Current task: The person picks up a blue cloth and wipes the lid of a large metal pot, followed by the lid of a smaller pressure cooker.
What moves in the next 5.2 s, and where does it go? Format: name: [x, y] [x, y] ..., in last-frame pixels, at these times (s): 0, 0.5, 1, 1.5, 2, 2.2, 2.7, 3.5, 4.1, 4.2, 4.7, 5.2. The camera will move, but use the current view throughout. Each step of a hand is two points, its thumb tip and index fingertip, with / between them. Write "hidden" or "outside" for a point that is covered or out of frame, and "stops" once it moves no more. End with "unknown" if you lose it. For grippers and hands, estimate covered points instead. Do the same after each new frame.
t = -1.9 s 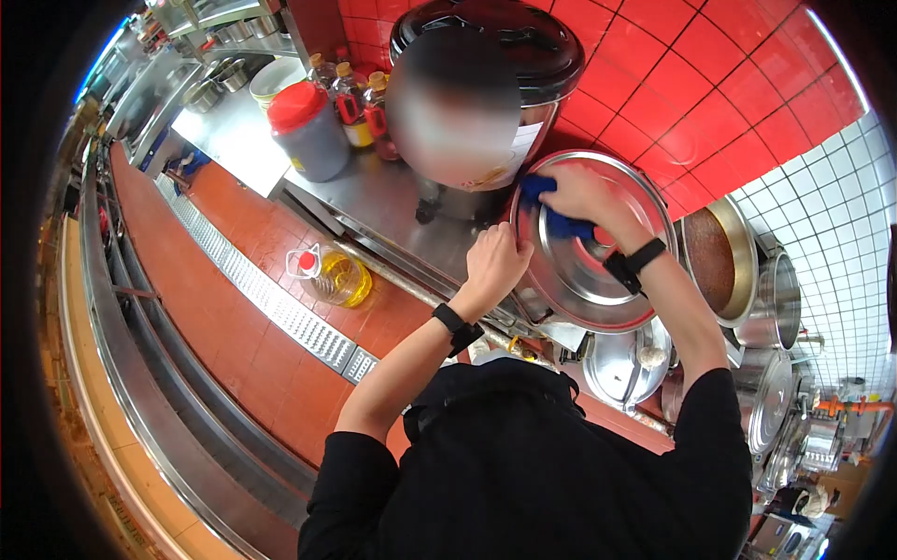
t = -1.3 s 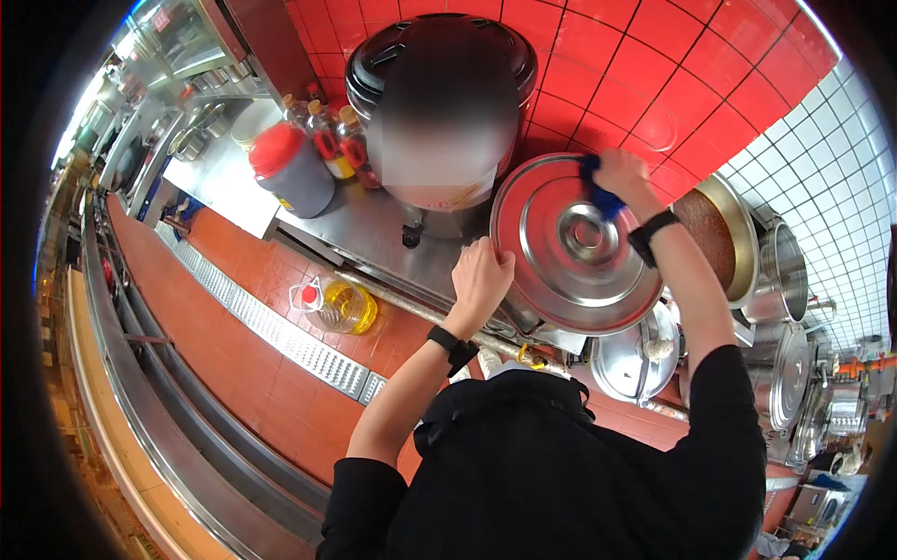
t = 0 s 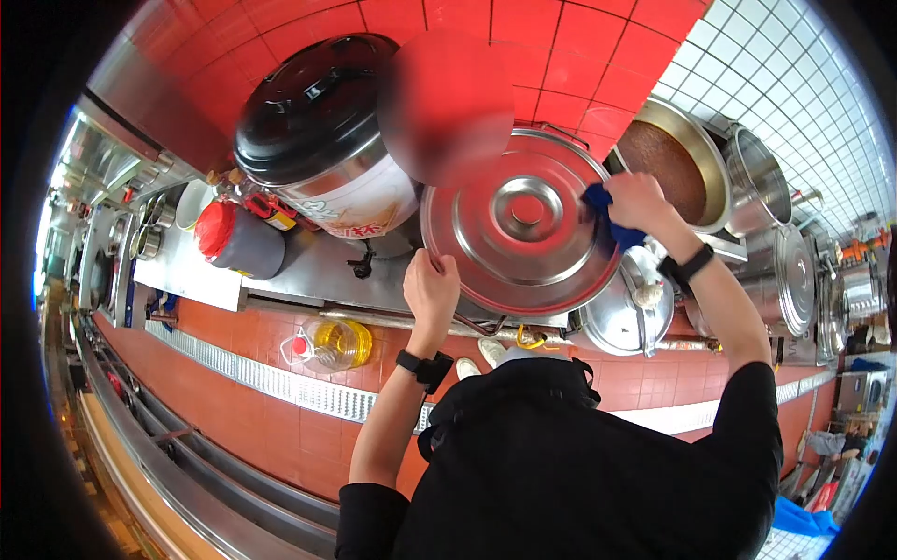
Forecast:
blue cloth: [611, 216] [495, 297] [616, 245] [500, 229] [572, 208] [537, 201] [503, 222] [554, 258] [572, 243] [579, 214] [455, 243] [478, 186]
right hand: [618, 205]/[615, 200] [500, 296]/[489, 282] [618, 227]/[602, 216] [498, 216]/[485, 201] [567, 194]/[559, 177] [535, 187]/[522, 171] [514, 224]/[495, 222] [549, 242]/[550, 230] [559, 227]/[558, 216] [568, 193]/[566, 175] [446, 234]/[437, 223] [463, 165]/[472, 152]

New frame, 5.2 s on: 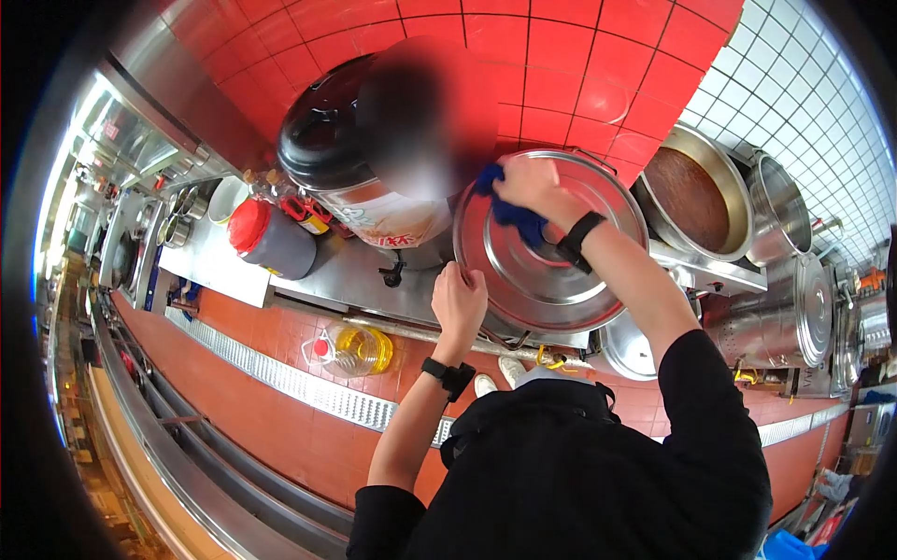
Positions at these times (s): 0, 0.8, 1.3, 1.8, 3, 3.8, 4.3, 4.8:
blue cloth: [510, 206] [564, 337] [590, 336] [563, 346] [608, 285] [590, 252] [620, 283] [588, 242]
left hand: [472, 271]/[464, 282] [474, 276]/[466, 287] [472, 276]/[462, 285] [483, 297]/[472, 305] [456, 317]/[444, 310] [452, 318]/[443, 316] [456, 317]/[445, 310] [477, 312]/[460, 304]
right hand: [497, 185]/[505, 173] [559, 331]/[561, 320] [589, 342]/[599, 325] [585, 338]/[574, 328] [619, 281]/[624, 261] [595, 228]/[588, 216] [625, 271]/[616, 259] [578, 210]/[568, 203]

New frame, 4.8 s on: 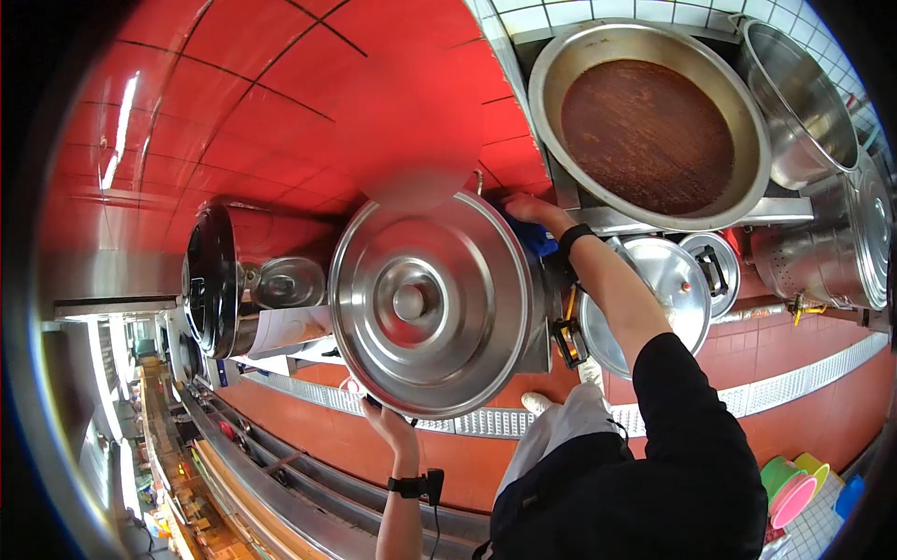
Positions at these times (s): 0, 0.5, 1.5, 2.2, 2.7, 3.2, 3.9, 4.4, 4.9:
blue cloth: [534, 235] [536, 252] [523, 366] [421, 414] [414, 403] [407, 382] [371, 342] [372, 363] [386, 348]
left hand: [384, 388]/[373, 381] [384, 388]/[373, 380] [391, 392]/[382, 389] [415, 415]/[416, 393] [416, 408]/[413, 395] [400, 375]/[406, 368] [364, 337]/[371, 330] [388, 379]/[379, 374] [391, 349]/[386, 344]
right hand: [505, 204]/[496, 196] [532, 240]/[522, 216] [530, 364]/[546, 343] [414, 451]/[405, 434] [384, 349]/[367, 319] [405, 312]/[396, 290] [410, 310]/[395, 289] [407, 312]/[392, 291] [414, 307]/[398, 285]

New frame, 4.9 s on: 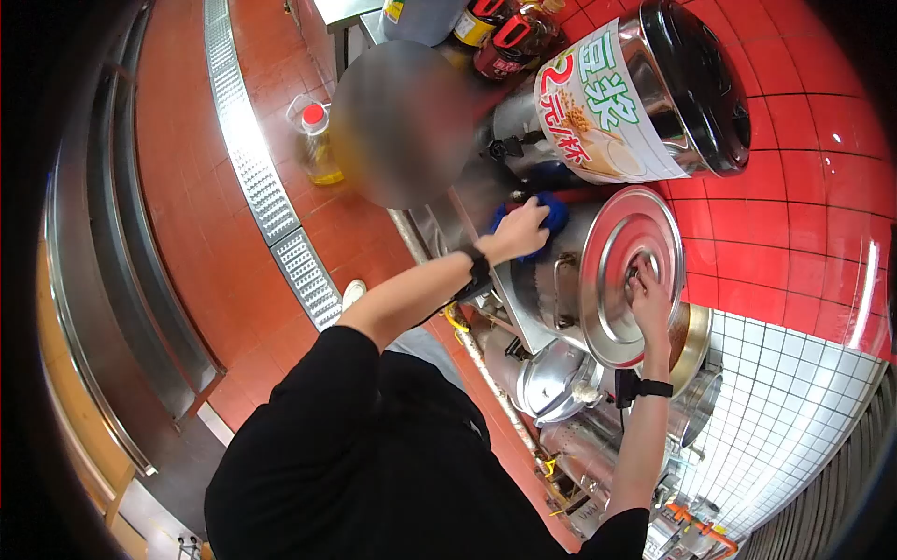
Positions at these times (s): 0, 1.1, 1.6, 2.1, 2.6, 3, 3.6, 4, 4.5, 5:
blue cloth: [535, 221] [520, 318] [559, 279] [553, 320] [555, 327] [542, 319] [538, 312] [535, 285] [528, 268] [573, 218]
left hand: [543, 232]/[540, 221] [532, 317]/[543, 293] [578, 288]/[568, 261] [570, 334]/[552, 294] [576, 321]/[557, 306] [552, 320]/[539, 302] [553, 342]/[549, 323] [533, 307]/[541, 289] [538, 293]/[534, 281] [565, 225]/[576, 217]

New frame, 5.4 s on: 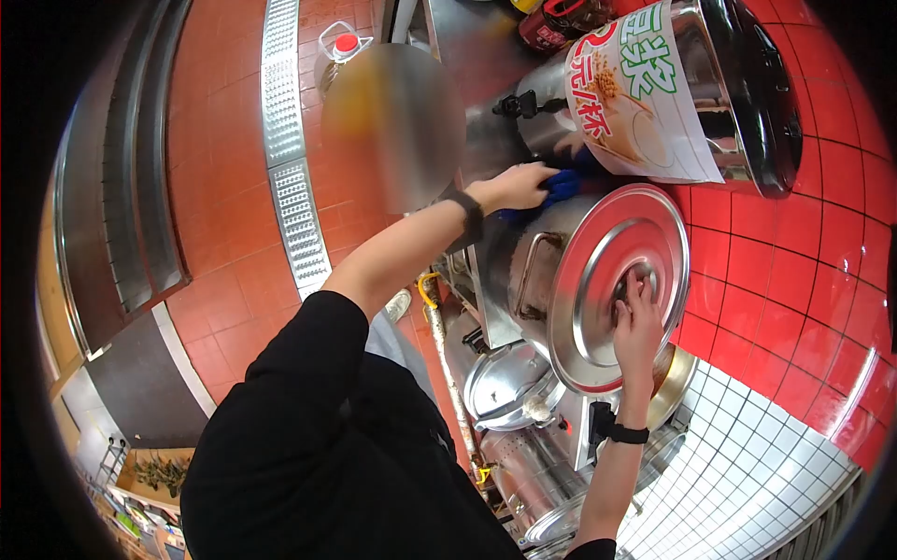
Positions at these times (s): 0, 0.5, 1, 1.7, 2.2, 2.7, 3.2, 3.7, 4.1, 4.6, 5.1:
blue cloth: [549, 189] [501, 291] [519, 348] [543, 369] [537, 385] [567, 390] [600, 361] [587, 340] [582, 387] [613, 314] [549, 348]
left hand: [547, 193]/[562, 174] [509, 315]/[508, 279] [531, 373]/[521, 337] [552, 390]/[536, 345] [510, 320]/[503, 307] [544, 209]/[508, 182] [543, 212]/[522, 189] [547, 224]/[531, 198] [551, 224]/[526, 194] [531, 211]/[521, 201] [516, 196]/[511, 200]
right hand: [622, 305]/[629, 272] [623, 303]/[631, 272] [622, 301]/[637, 270] [561, 412]/[590, 404] [537, 384]/[567, 377] [567, 392]/[585, 385] [623, 359]/[629, 357] [613, 346]/[603, 333] [588, 388]/[596, 379] [642, 310]/[636, 299] [574, 349]/[563, 344]

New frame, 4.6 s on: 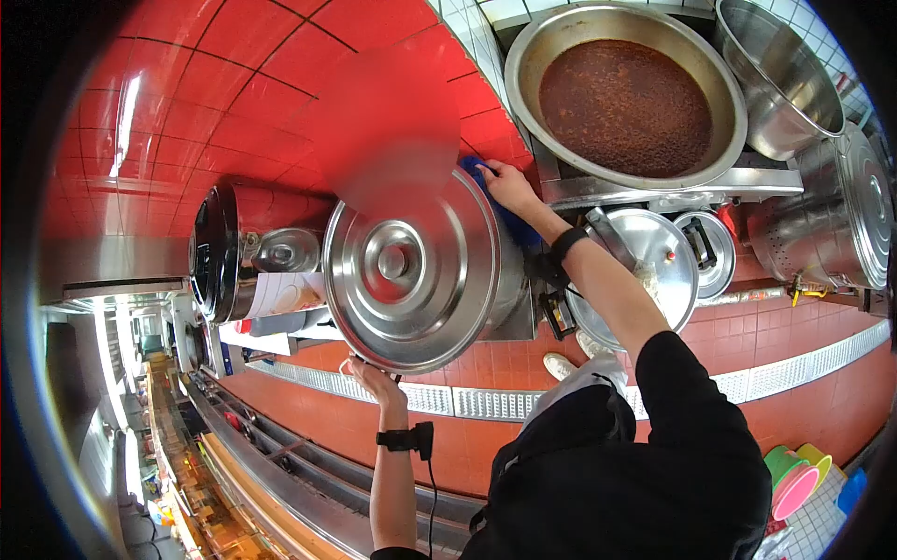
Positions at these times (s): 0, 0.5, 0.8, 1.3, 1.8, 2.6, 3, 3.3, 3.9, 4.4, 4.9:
blue cloth: [496, 199] [533, 283] [514, 369] [406, 324] [375, 351] [359, 314] [363, 290] [402, 213] [356, 269] [334, 300] [426, 220]
left hand: [348, 358]/[361, 346] [351, 357]/[366, 348] [348, 354]/[355, 352] [353, 343]/[331, 330] [355, 334]/[336, 322] stops
right hand: [478, 167]/[481, 164] [534, 253]/[541, 256] [500, 356]/[505, 352] [418, 326]/[389, 301] [364, 341]/[346, 335] [336, 307]/[329, 287] [331, 268]/[325, 249] [379, 185]/[386, 166] [330, 274]/[332, 259] [346, 305]/[336, 302] [408, 195]/[419, 178]

